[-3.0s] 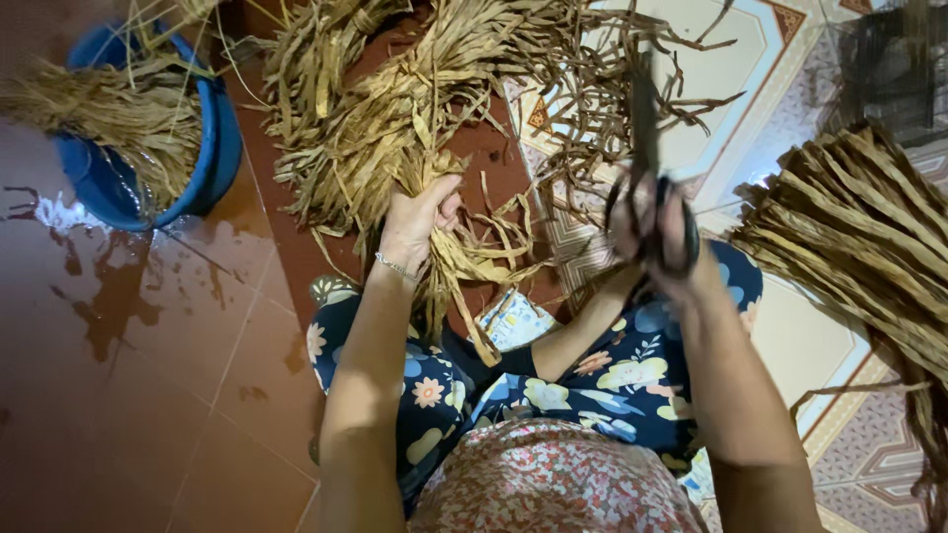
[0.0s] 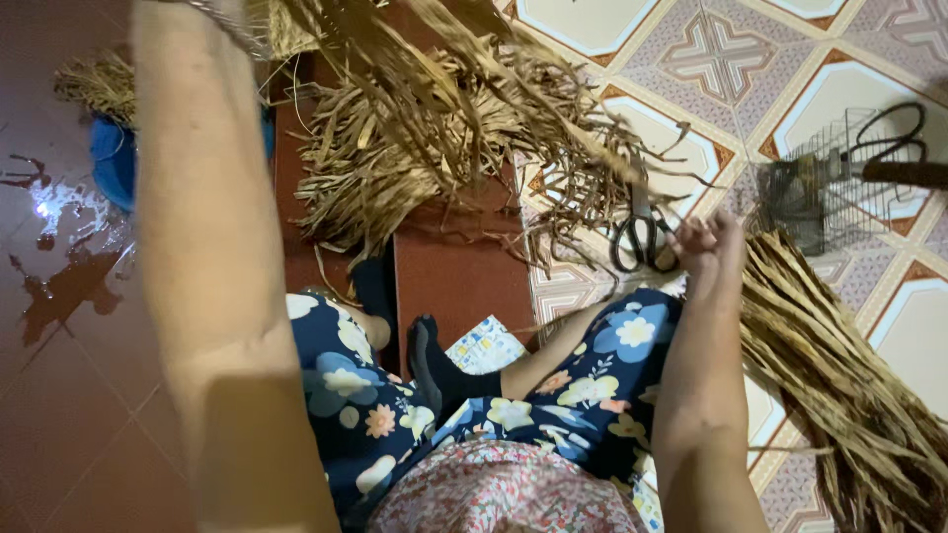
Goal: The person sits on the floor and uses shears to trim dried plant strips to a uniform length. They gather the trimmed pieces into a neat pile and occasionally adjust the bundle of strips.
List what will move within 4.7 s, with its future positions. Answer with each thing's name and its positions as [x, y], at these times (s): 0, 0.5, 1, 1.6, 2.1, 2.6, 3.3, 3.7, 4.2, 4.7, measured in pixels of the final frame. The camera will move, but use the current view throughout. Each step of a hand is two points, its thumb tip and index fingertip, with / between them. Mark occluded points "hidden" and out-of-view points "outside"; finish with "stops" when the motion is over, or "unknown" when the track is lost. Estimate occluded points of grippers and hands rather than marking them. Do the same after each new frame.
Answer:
large black-handled shears: [640, 207] [640, 207] [640, 207] [640, 207] [640, 207] [640, 207] [656, 163] [655, 171] [667, 159] [572, 225]
small bundle of dried plant strips: hidden hidden [434, 125] [498, 236] [530, 235] [486, 216] [462, 203] [453, 197] [459, 204] [467, 205]
right hand: [716, 209]/[707, 214] [552, 187]/[666, 8] [527, 224]/[537, 213] [595, 200]/[589, 198] [562, 216]/[564, 215] [639, 189]/[667, 147] [624, 238]/[652, 222] [632, 239]/[662, 225] [638, 254]/[622, 236] [548, 283]/[544, 270]

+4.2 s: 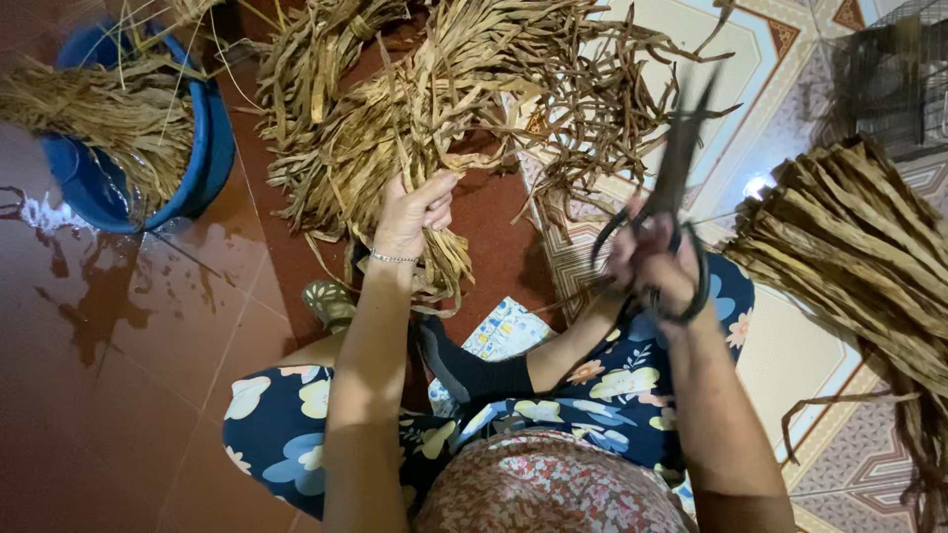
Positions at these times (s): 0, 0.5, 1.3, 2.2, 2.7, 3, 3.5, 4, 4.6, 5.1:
large black-handled shears: [665, 198] [555, 245] [560, 256] [565, 250] [566, 234] [576, 231] [578, 238] [591, 223] [625, 248] [640, 239]
small bundle of dried plant strips: [428, 204] [435, 207] [432, 203] [440, 211] [450, 219] [457, 223] stops
left hand: [454, 174]/[446, 184] [458, 184]/[452, 190] [453, 173]/[447, 186] [456, 182]/[452, 196] [465, 190]/[464, 201] [480, 200]/[471, 215] [482, 207]/[480, 217] [480, 201]/[483, 219] [480, 208]/[483, 225] [468, 188]/[479, 220]
right hand: [655, 242]/[637, 207] [553, 272]/[549, 249] [554, 291]/[548, 254] [551, 277]/[566, 228] [540, 280]/[581, 205] [553, 279]/[589, 199] [573, 269]/[582, 227] [589, 256]/[595, 210] [612, 290]/[604, 211] [634, 272]/[625, 202]

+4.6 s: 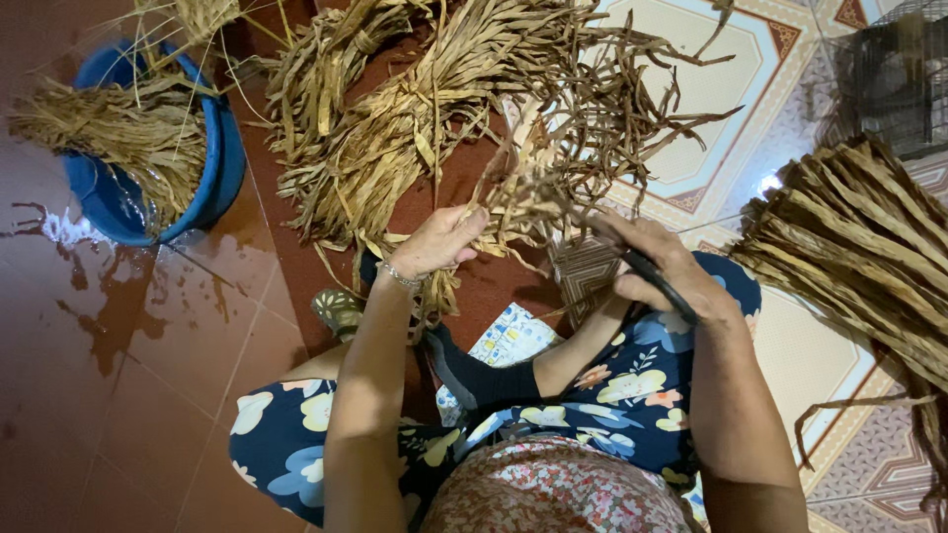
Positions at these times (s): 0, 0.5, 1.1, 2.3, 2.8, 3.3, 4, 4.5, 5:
large black-handled shears: [622, 249] [637, 239] [578, 240] [576, 237] [632, 224] [593, 227] [571, 280] [577, 225] [531, 283]
small bundle of dried plant strips: [468, 230] [464, 229] [474, 236] [480, 240] [464, 235] [466, 236] [420, 221] [415, 219] [421, 226]
left hand: [483, 214]/[487, 231] [471, 195]/[483, 226] [492, 210]/[502, 212] [512, 224]/[506, 194] [487, 214]/[487, 209] [482, 231]/[482, 227] [435, 199]/[425, 215] [416, 189]/[416, 214] [409, 190]/[446, 205]
right hand: [612, 291]/[604, 215] [633, 273]/[624, 206] [574, 291]/[584, 223] [576, 279]/[583, 225] [628, 269]/[629, 254] [594, 257]/[594, 217] [604, 299]/[546, 279] [597, 228]/[548, 238] [532, 306]/[531, 268]

